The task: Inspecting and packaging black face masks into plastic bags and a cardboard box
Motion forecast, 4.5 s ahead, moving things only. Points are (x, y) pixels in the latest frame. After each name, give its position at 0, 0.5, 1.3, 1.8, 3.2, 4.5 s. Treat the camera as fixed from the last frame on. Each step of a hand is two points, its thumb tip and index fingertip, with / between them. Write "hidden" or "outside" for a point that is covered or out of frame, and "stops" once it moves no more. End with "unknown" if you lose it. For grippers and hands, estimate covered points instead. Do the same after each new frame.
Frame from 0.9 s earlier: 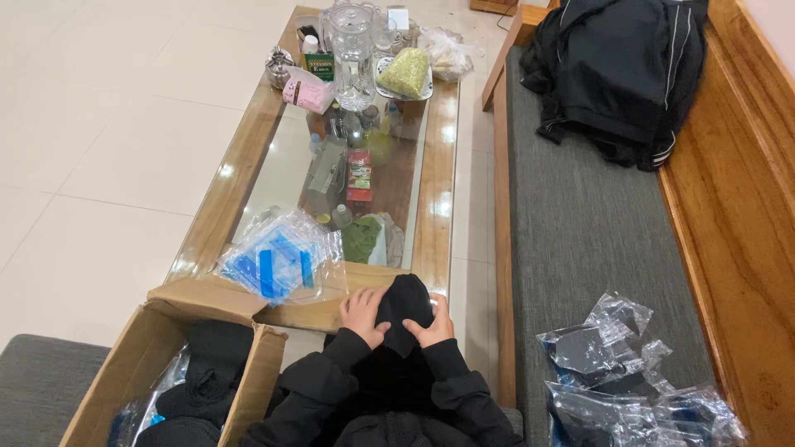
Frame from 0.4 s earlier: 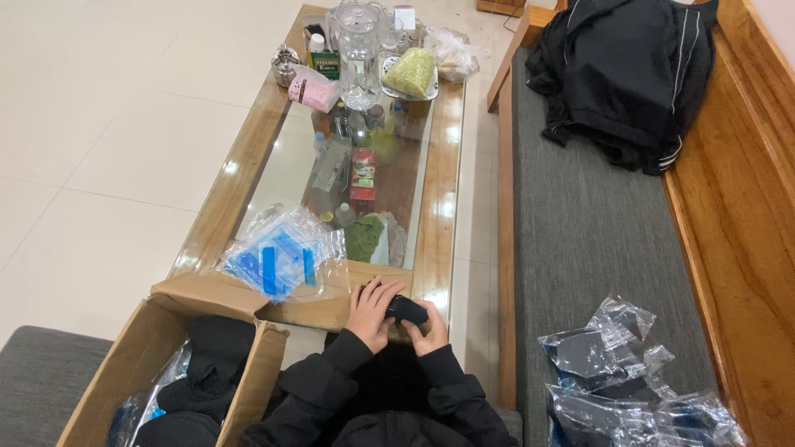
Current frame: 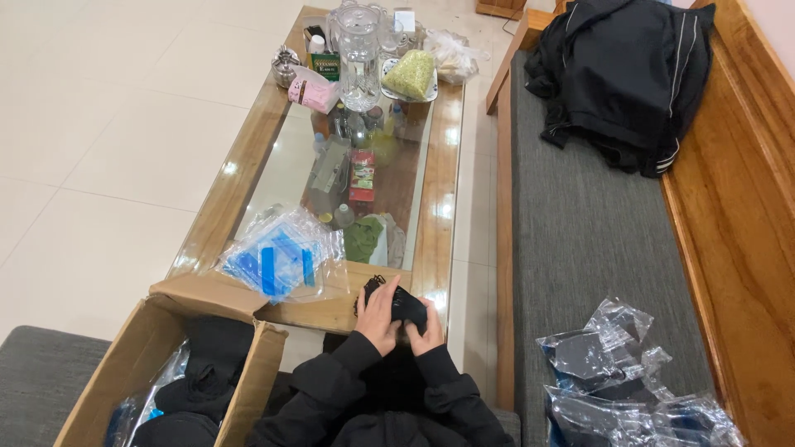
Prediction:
left hand: (400, 323)/(399, 276) (397, 317)/(409, 296) (397, 318)/(407, 290) (400, 322)/(408, 292) (396, 320)/(410, 286) (397, 312)/(383, 286)

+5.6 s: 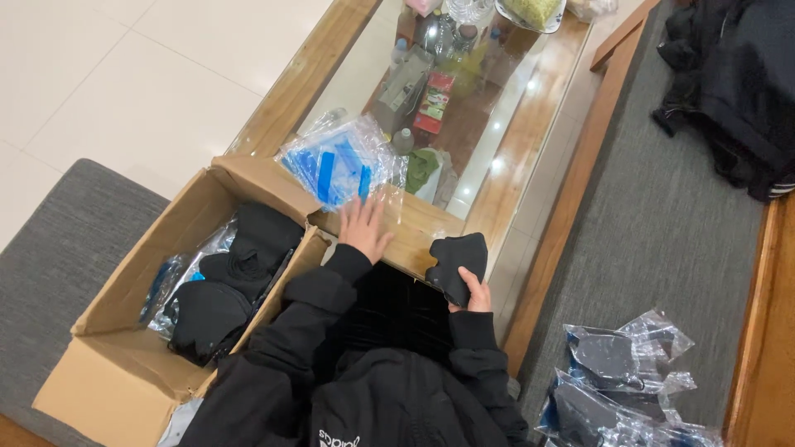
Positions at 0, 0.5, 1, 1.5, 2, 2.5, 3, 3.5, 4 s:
stack of black face masks: (457, 266) (455, 264) (457, 264) (446, 253) (428, 258) (440, 253) (440, 258) (431, 270) (429, 257)
clear plastic bag with blue stripes: (355, 181) (395, 209) (400, 206) (397, 205) (408, 209) (426, 211) (431, 221) (414, 238) (413, 242)
left hand: (392, 233)/(381, 200) (408, 249)/(407, 241) (406, 233)/(405, 230) (406, 234)/(405, 233) (408, 234)/(408, 233) (427, 252)/(428, 250) (413, 255)/(363, 216) (423, 265)/(416, 241) (431, 265)/(421, 247)
right hand: (451, 261)/(461, 260) (456, 264)/(470, 259) (457, 264)/(472, 257) (445, 254)/(462, 245) (424, 259)/(434, 248) (433, 247)/(446, 236) (441, 250)/(453, 243) (432, 279)/(443, 258) (439, 264)/(452, 251)

